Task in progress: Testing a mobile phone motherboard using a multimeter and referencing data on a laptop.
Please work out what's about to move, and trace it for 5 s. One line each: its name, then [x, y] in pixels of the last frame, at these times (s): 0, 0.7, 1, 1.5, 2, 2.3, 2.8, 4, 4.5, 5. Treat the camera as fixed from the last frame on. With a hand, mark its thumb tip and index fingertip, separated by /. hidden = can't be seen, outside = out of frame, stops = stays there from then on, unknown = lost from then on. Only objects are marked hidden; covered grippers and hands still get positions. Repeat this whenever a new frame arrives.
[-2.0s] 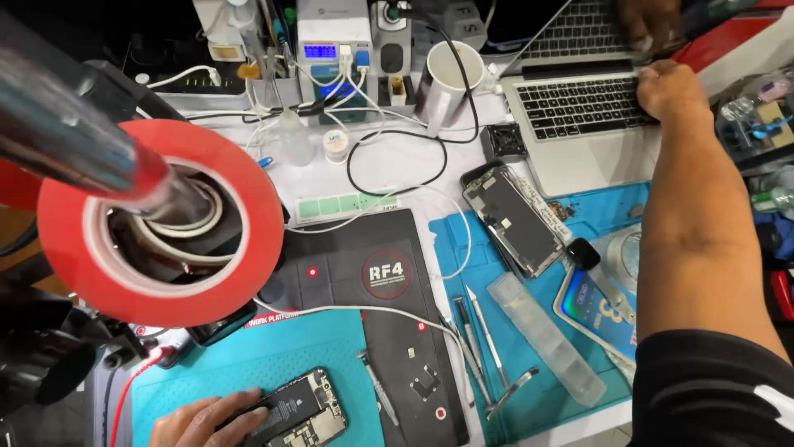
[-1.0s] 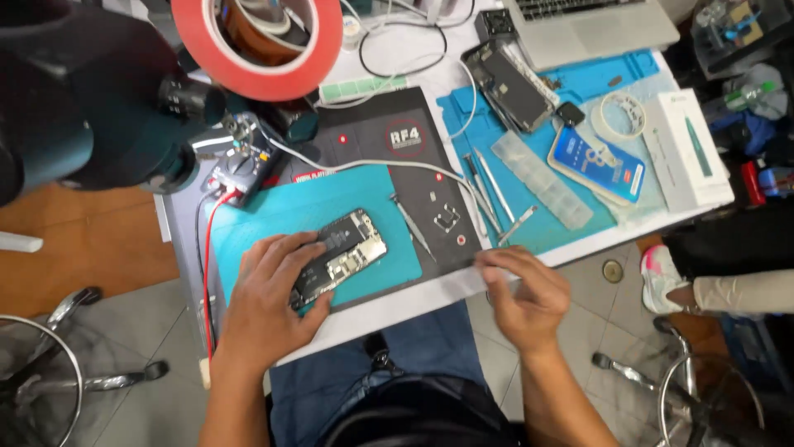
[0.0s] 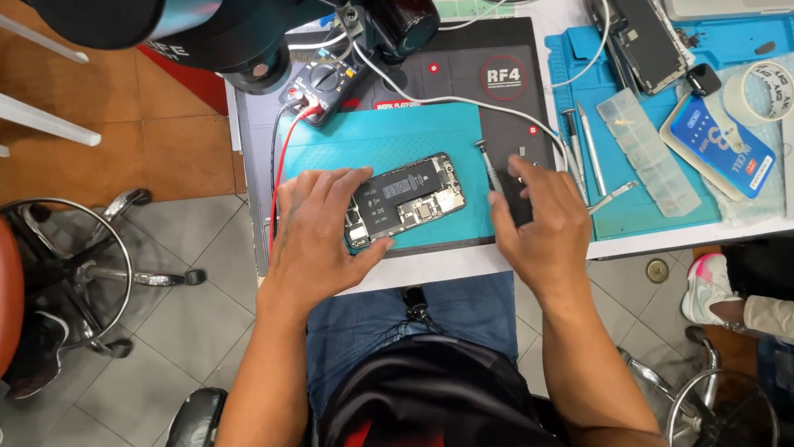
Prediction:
opened smartphone with exposed battery and motherboard: [402, 200] [400, 196] [419, 193] [425, 194] [427, 191] [430, 192] [429, 193] [428, 193] [425, 193] [421, 198]
small silver precision screwdriver: [491, 174] [537, 172] [518, 172] [507, 178] [505, 174] [498, 177] [503, 174] stops
left hand: [382, 242]/[370, 172] [389, 234]/[367, 178] [405, 216]/[410, 190] [396, 201]/[398, 205] [404, 194]/[403, 205] [411, 198]/[403, 204] [413, 203]/[408, 202] [435, 228]/[427, 183] [433, 232]/[426, 181] [415, 244]/[415, 170]
right hand: [499, 189]/[512, 163] [531, 182]/[537, 162] [524, 177]/[520, 160] [518, 179]/[511, 166] [514, 179]/[507, 168] [510, 179]/[503, 167] [533, 162]/[538, 144] outside outside [553, 173]/[579, 140]

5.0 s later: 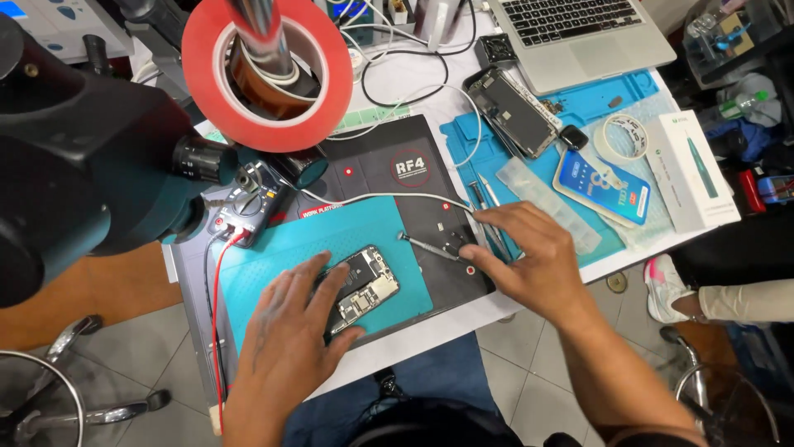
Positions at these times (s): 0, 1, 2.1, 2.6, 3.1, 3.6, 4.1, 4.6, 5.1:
left hand: [360, 334]/[344, 267] [353, 337]/[317, 277] [353, 337]/[317, 280] stops
right hand: [460, 251]/[474, 219] [547, 41]/[579, 22] [552, 40]/[579, 22] [555, 73]/[574, 47] [455, 249]/[472, 219] [556, 115]/[588, 103] [572, 95]/[606, 62] [571, 94]/[599, 54] [570, 96]/[598, 50]

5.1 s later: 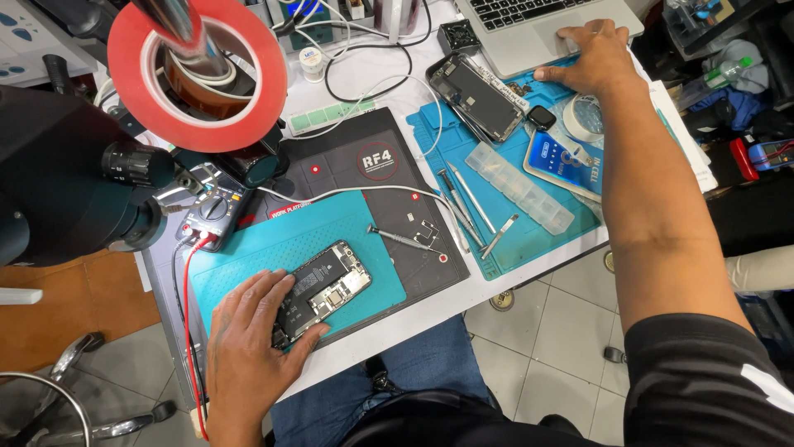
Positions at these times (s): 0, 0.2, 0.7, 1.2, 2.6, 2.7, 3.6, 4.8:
right hand: [536, 76]/[560, 28] [535, 76]/[562, 28] [534, 77]/[563, 30] [534, 76]/[571, 32] [534, 75]/[565, 31] [535, 75]/[565, 30] [516, 52]/[548, 12] [548, 0]/outside

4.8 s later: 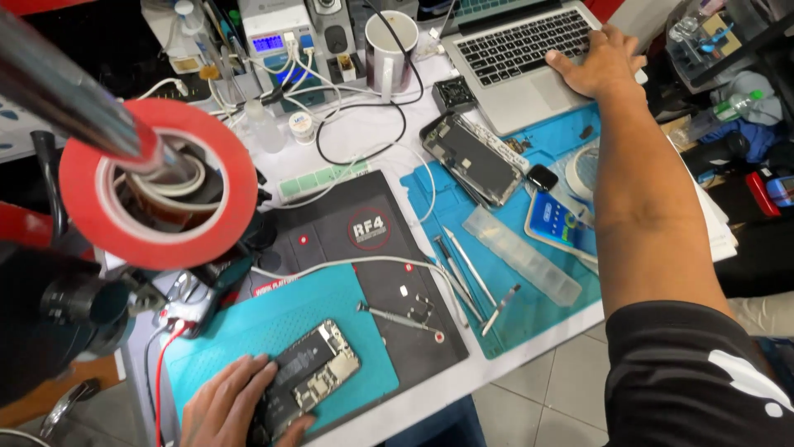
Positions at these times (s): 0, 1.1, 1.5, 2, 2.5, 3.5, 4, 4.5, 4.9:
left hand: [311, 419]/[274, 364] [292, 443]/[280, 373] [316, 418]/[279, 364] stops
right hand: [549, 54]/[586, 38] [553, 34]/[589, 25] [549, 46]/[588, 27] [502, 196]/[509, 165] [456, 276]/[459, 268] [443, 280]/[454, 265] [469, 278]/[480, 263] [528, 118]/[551, 81] [527, 127]/[556, 89]

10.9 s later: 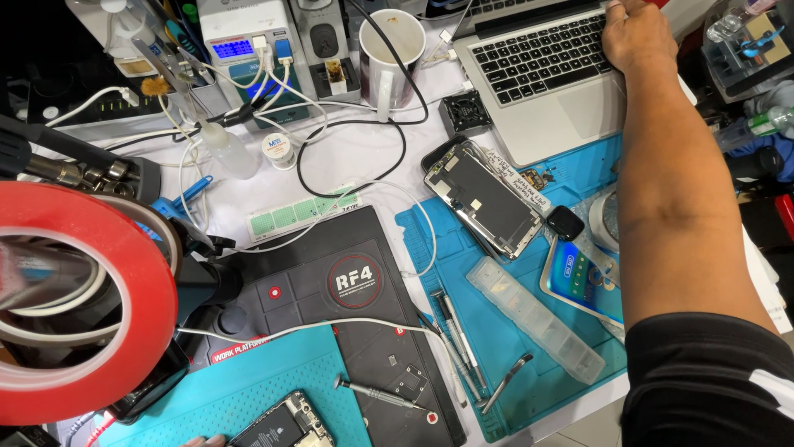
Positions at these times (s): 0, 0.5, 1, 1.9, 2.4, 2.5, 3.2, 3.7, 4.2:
right hand: [618, 2]/[621, 4] [621, 1]/[623, 3] outside [535, 85]/[577, 67] [541, 88]/[584, 69] [540, 87]/[583, 68] [534, 83]/[580, 66] stops

